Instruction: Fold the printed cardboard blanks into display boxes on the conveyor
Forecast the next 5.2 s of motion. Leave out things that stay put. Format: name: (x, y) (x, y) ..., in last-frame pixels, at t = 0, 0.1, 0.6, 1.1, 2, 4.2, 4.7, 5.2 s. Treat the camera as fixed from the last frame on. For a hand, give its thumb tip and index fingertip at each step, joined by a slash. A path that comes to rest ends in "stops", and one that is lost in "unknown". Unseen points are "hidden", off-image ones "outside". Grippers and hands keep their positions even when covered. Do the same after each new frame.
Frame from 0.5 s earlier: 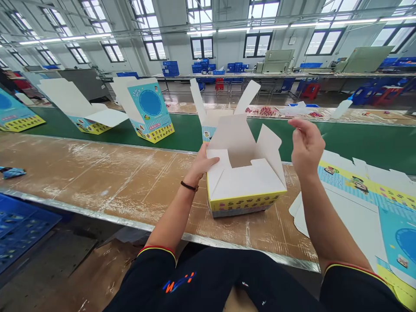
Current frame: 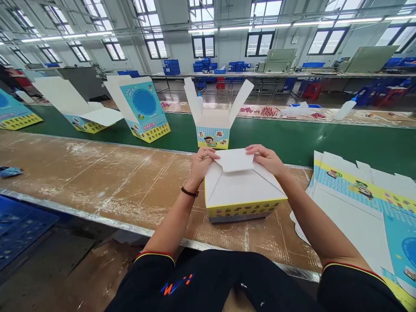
printed cardboard display box: (242, 185) (243, 186) (243, 186) (242, 188) (281, 136) (245, 130) stops
printed cardboard display box: (367, 215) (367, 215) (367, 215) (367, 215) (367, 215) hidden (296, 135) (191, 176)
left hand: (213, 158)/(215, 158) (219, 162)/(218, 163) (230, 176)/(229, 153) (222, 163)/(222, 156) (225, 183)/(227, 177) (223, 173)/(224, 168) (199, 104)/(203, 106) unknown
right hand: (250, 158)/(243, 155) (250, 157)/(244, 158) (241, 164)/(238, 148) unknown

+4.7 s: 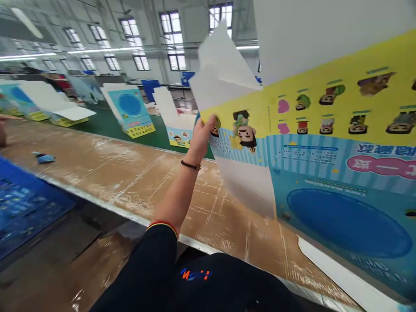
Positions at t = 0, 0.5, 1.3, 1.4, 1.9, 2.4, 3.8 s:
printed cardboard display box: (299, 147) (211, 170) (239, 185) (243, 185) (244, 181) (247, 182) (243, 189)

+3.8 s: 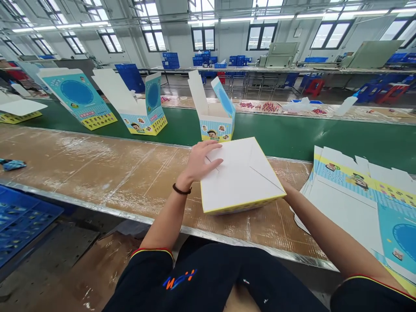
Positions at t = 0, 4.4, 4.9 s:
printed cardboard display box: (242, 176) (202, 118) (202, 118)
printed cardboard display box: (367, 208) (301, 138) (225, 179)
left hand: (222, 160)/(223, 149) (208, 105)/(207, 105) (182, 120)/(160, 118)
right hand: (255, 170)/(251, 175) (364, 178)/(375, 186) (264, 187)/(255, 182)

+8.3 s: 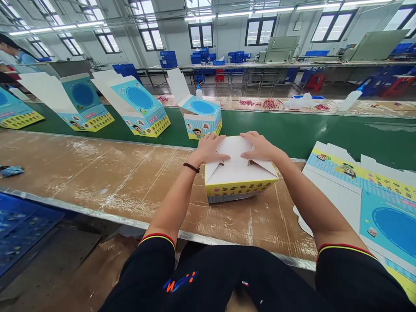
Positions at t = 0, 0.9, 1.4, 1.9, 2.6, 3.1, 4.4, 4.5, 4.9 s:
printed cardboard display box: (239, 169) (257, 140) (273, 123) stops
printed cardboard display box: (367, 204) (367, 204) (367, 204) (367, 204) (390, 211) (373, 188) (211, 167) (206, 165) (234, 142)
left hand: (229, 159)/(226, 138) (206, 151)/(204, 144) (228, 180)/(231, 173) (225, 178)/(227, 174) stops
right hand: (240, 158)/(238, 136) (276, 124)/(283, 113) (270, 129)/(265, 122) (320, 170)/(325, 169) (403, 210)/outside (377, 192)/(395, 198) (228, 193)/(228, 166) (225, 201)/(237, 155) (286, 154)/(303, 118)

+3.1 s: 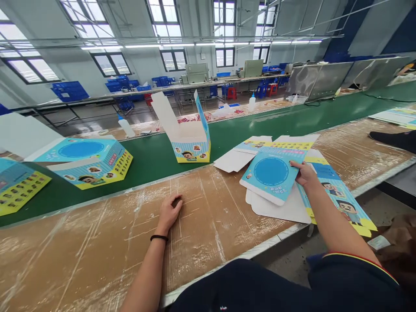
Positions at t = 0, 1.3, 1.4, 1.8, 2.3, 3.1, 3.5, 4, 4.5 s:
printed cardboard display box: (268, 166) (140, 211) (146, 206) (154, 175) (186, 193) (177, 191) (172, 188) (173, 193) (176, 195)
right hand: (284, 160)/(293, 160) (178, 225)/(164, 198) (175, 238)/(168, 184) (208, 166)/(211, 131) (186, 187)/(193, 194) (179, 191)/(180, 194) (197, 141)/(197, 132) (185, 162)/(181, 169) (182, 178)/(173, 159)

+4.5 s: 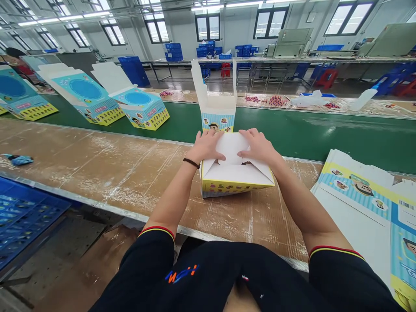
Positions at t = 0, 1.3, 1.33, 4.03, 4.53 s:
printed cardboard display box: (234, 166) (228, 169) (228, 168) (273, 122) (273, 122)
left hand: (225, 161)/(224, 134) (217, 154)/(211, 134) (215, 152)/(208, 132) (219, 171)/(219, 169) (219, 172)/(220, 169)

